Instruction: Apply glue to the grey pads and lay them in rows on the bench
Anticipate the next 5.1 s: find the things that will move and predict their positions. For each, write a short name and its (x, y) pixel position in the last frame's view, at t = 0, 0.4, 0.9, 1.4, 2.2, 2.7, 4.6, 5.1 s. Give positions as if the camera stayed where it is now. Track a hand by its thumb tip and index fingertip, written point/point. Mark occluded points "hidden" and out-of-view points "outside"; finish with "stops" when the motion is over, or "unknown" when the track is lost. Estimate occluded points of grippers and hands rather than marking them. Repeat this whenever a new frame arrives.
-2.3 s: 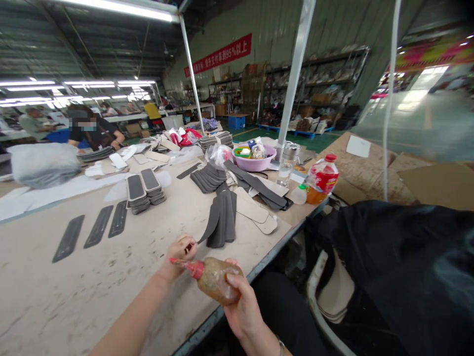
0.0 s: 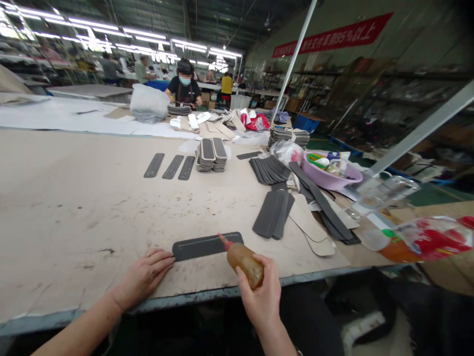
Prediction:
glue squeeze bottle with red nozzle: (244, 263) (204, 268) (210, 276) (264, 268) (259, 264) (267, 261) hidden hidden
dark grey oblong pad: (207, 245) (207, 246) (208, 246) (209, 245) (208, 245) (209, 244) (131, 169) (143, 163)
left hand: (169, 268)/(177, 263) (169, 268)/(177, 264) (168, 267)/(177, 263) (169, 268)/(176, 263) (169, 267)/(175, 260) (169, 266)/(176, 259) (124, 183)/(123, 186) (138, 176)/(138, 178)
right hand: (244, 268)/(252, 258) (207, 275)/(212, 260) (214, 285)/(217, 269) (263, 273)/(270, 263) (258, 268)/(267, 258) (266, 265)/(275, 256) unknown

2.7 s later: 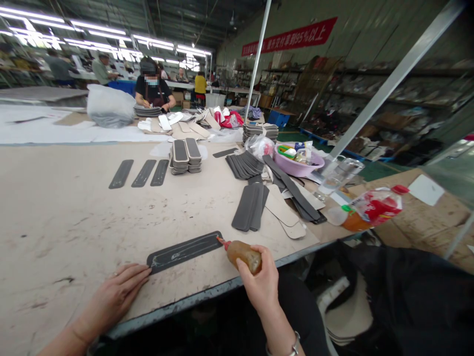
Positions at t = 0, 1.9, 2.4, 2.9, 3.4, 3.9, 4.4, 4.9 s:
glue squeeze bottle with red nozzle: (244, 256) hidden hidden (230, 255) (251, 257) (255, 259) (217, 270) (185, 279)
dark grey oblong pad: (185, 251) (91, 183) (106, 175) stops
dark grey oblong pad: (245, 207) (245, 207) (245, 207) (245, 207) (246, 205) (239, 205) (192, 254) (190, 254)
left hand: (142, 284)/(151, 274) (83, 199)/(83, 203) (101, 190)/(102, 191) (180, 197)/(181, 199) (238, 225)/(241, 225) (216, 218)/(219, 221) (138, 285)/(149, 275) (146, 287)/(157, 281)

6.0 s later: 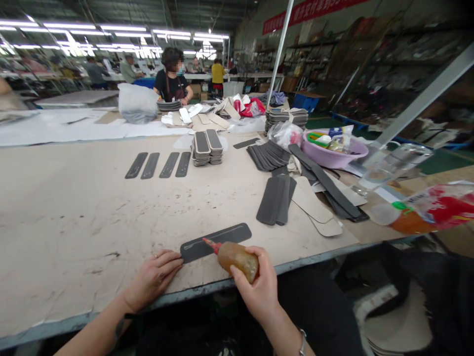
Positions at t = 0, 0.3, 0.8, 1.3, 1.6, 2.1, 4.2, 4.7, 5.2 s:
glue squeeze bottle with red nozzle: (237, 261) (215, 265) (230, 270) (265, 260) (232, 264) (275, 247) hidden hidden (251, 245)
dark grey oblong pad: (216, 242) (216, 242) (216, 242) (216, 241) (215, 241) (215, 240) (115, 178) (120, 169) (122, 163)
left hand: (176, 267)/(185, 265) (176, 268)/(186, 265) (177, 268)/(185, 264) (178, 267)/(185, 263) (178, 267)/(183, 262) (177, 266)/(184, 258) (106, 191)/(108, 194) (116, 182)/(117, 182) unknown
right hand: (239, 266)/(247, 252) (217, 272)/(222, 255) (233, 278)/(236, 264) (264, 265)/(272, 254) (237, 273)/(240, 257) (273, 251)/(283, 242) unknown

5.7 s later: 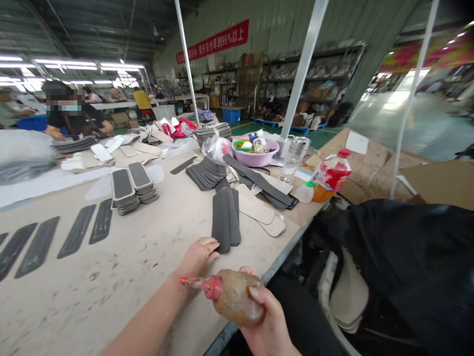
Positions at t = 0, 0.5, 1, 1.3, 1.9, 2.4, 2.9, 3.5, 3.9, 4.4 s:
glue squeeze bottle with red nozzle: (238, 297) (241, 302) (239, 303) (236, 308) (188, 353) outside outside (190, 303) outside outside
dark grey oblong pad: (221, 222) (220, 221) (215, 225) (150, 299) (119, 332) (124, 348) (127, 343) (123, 346) (123, 348) (125, 344)
left hand: (218, 252)/(220, 245) (213, 250)/(216, 251) (201, 255)/(203, 259) outside outside outside outside outside outside outside
right hand: (253, 291)/(247, 280) (254, 298)/(251, 288) (251, 299)/(249, 287) (247, 304)/(245, 289) (192, 352)/(202, 316) outside outside (190, 312)/(194, 292) outside outside

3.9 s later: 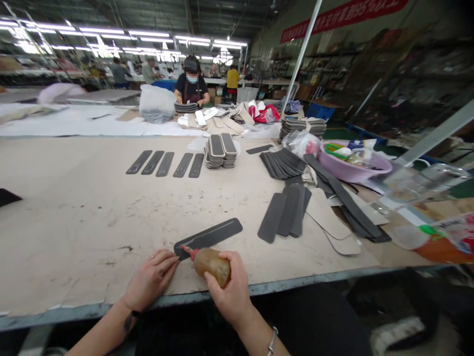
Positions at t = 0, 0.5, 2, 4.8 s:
glue squeeze bottle with red nozzle: (212, 266) (212, 273) (259, 240) (250, 250)
dark grey oblong pad: (208, 237) (210, 237) (210, 235) (154, 161)
left hand: (175, 263)/(180, 261) (176, 263)/(181, 260) (178, 260)/(181, 258) (187, 196)/(188, 198)
right hand: (214, 273)/(221, 257) (216, 284)/(220, 265) (259, 244)/(267, 235) (258, 255)/(264, 246)

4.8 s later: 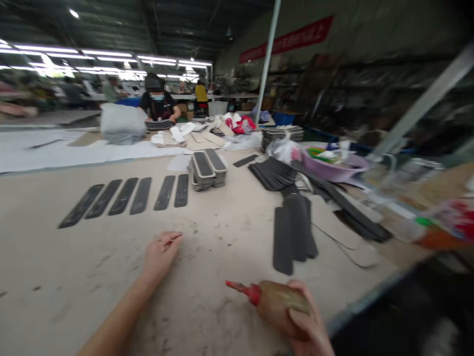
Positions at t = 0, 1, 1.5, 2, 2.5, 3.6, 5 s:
glue squeeze bottle with red nozzle: (283, 307) (356, 320) (296, 349) outside (296, 309) outside (314, 299)
dark grey oblong pad: (282, 240) (276, 251) (234, 297) stops
left hand: (181, 238)/(182, 238) (259, 290)/(259, 295) outside/(194, 345) outside/(202, 344) outside/(200, 345) outside/(201, 348) outside/(199, 346)
right hand: (299, 316)/(297, 293) (382, 325)/(364, 307) (304, 355)/(303, 320) outside/(258, 348) (299, 319)/(304, 300) outside (315, 306)/(323, 289)

